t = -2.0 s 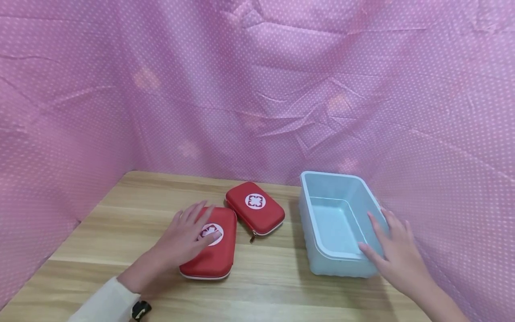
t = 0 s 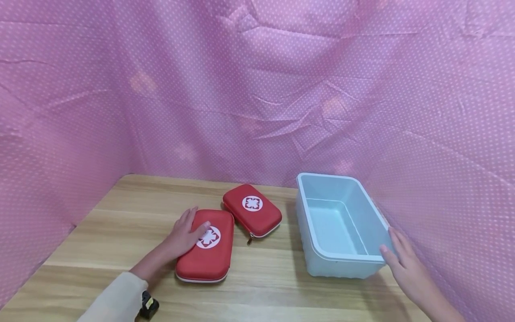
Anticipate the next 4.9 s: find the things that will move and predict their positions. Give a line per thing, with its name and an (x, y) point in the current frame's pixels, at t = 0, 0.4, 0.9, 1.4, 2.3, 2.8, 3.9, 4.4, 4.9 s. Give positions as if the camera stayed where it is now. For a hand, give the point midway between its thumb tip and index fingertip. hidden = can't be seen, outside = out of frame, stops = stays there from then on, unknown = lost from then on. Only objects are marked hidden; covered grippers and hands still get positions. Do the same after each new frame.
red first aid case: (207, 245) (207, 245) (208, 245) (207, 245) (207, 246) (207, 245) (214, 236) (229, 224) (252, 211)
left hand: (200, 214) (201, 218) (202, 215) (204, 215) (205, 216) (206, 215) (211, 205) (223, 193) (244, 181)

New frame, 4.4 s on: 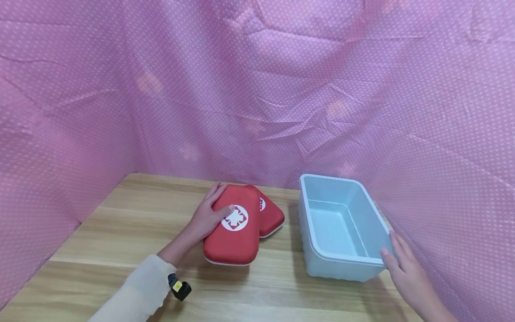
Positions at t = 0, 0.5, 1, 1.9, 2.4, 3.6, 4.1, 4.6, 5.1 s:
red first aid case: (233, 224) (257, 211) (281, 203) (321, 195) (335, 207) (344, 226) (341, 230) (336, 233) (332, 235)
left hand: (227, 193) (249, 182) (273, 172) (311, 164) (325, 176) (339, 198) (339, 204) (335, 211) (338, 210)

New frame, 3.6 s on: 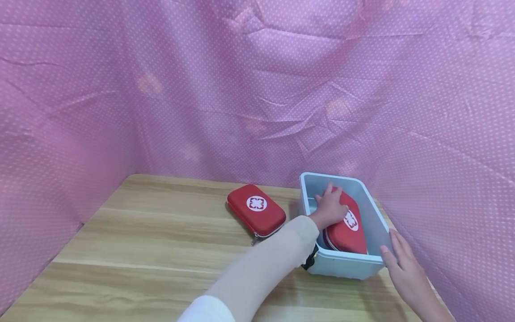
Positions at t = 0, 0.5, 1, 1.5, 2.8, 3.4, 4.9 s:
red first aid case: (345, 224) (343, 229) (337, 231) (333, 234) stops
left hand: (341, 197) (340, 203) (336, 210) (339, 208) (352, 204) (315, 191) (238, 189)

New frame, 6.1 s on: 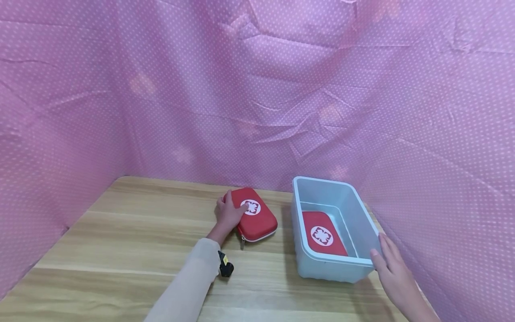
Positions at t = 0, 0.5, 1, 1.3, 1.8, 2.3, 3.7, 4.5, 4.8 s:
red first aid case: (252, 213) (253, 213) (253, 214) (253, 216) (254, 216) hidden (253, 210) (267, 200) (274, 197)

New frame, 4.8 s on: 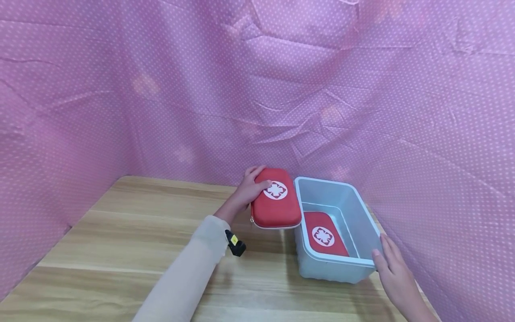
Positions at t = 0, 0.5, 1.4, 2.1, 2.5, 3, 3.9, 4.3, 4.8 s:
red first aid case: (275, 197) (289, 195) (318, 202) (330, 210) (338, 217) (338, 224) (338, 231) stops
left hand: (265, 173) (279, 170) (307, 175) (321, 181) (328, 187) (332, 196) (329, 209) (330, 207) (334, 203)

